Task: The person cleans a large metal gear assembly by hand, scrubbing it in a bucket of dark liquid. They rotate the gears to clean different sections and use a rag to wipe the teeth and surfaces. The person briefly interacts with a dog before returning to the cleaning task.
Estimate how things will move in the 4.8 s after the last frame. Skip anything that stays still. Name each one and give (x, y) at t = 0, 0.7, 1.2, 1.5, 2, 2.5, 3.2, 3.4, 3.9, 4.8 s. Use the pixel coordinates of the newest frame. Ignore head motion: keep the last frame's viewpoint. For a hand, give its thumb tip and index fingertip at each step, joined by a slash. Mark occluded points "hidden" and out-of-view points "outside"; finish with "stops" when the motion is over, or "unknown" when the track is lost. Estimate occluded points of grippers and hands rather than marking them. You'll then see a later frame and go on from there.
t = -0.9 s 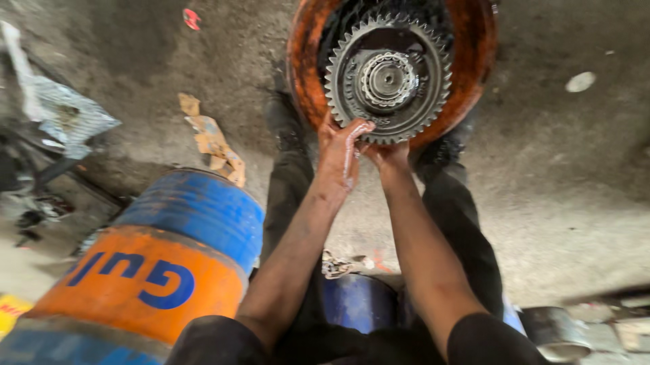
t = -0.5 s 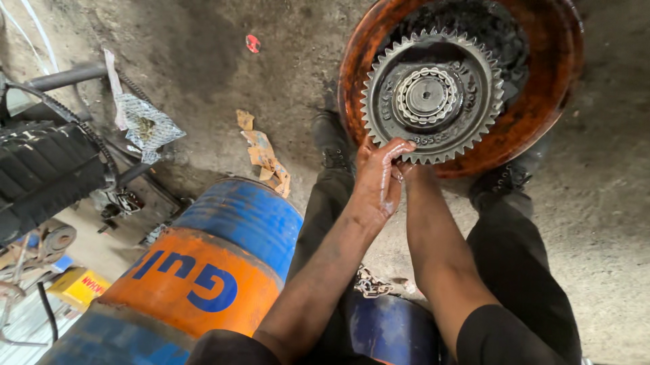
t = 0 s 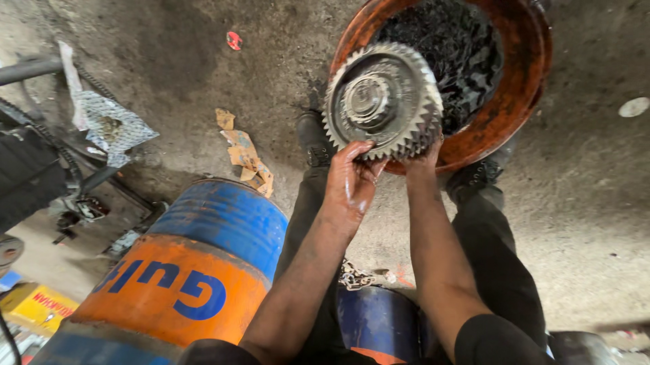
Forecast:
metal gear shaft assembly: (384, 101) (399, 116) (412, 118) (418, 116) (417, 120) (414, 114) (397, 96) (369, 102) (364, 118) (405, 117)
left hand: (365, 143)/(365, 143) (339, 146)/(345, 144) (348, 129)/(358, 130) (351, 122)/(362, 120) (347, 123)/(358, 123) (381, 121)/(375, 117) (489, 145)/(497, 98) (472, 125)/(473, 85) (454, 139)/(448, 105) (379, 187)/(377, 170)
right hand: (428, 113)/(414, 110) (462, 106)/(450, 104) (472, 106)/(467, 104) (473, 106)/(467, 105) (469, 110)/(462, 106) (473, 107)/(466, 100) (450, 104)/(437, 99) (443, 117)/(425, 114) (452, 104)/(433, 104) (460, 130)/(470, 118)

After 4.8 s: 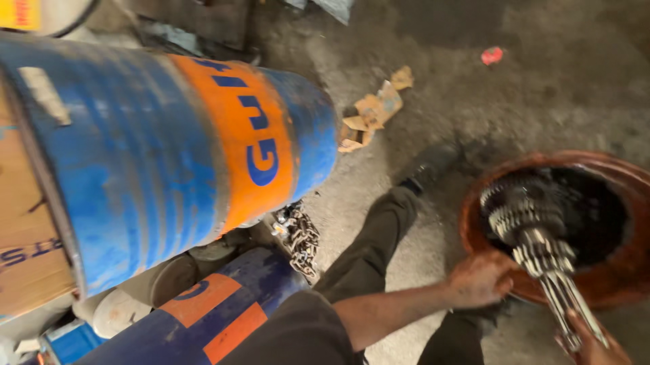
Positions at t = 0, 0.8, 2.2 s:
metal gear shaft assembly: (538, 248) (535, 243) (550, 267)
left hand: (511, 280)/(516, 267) (490, 303)/(493, 289) (562, 316)/(560, 319)
right hand: (571, 305)/(582, 306) (551, 315)/(572, 316) outside

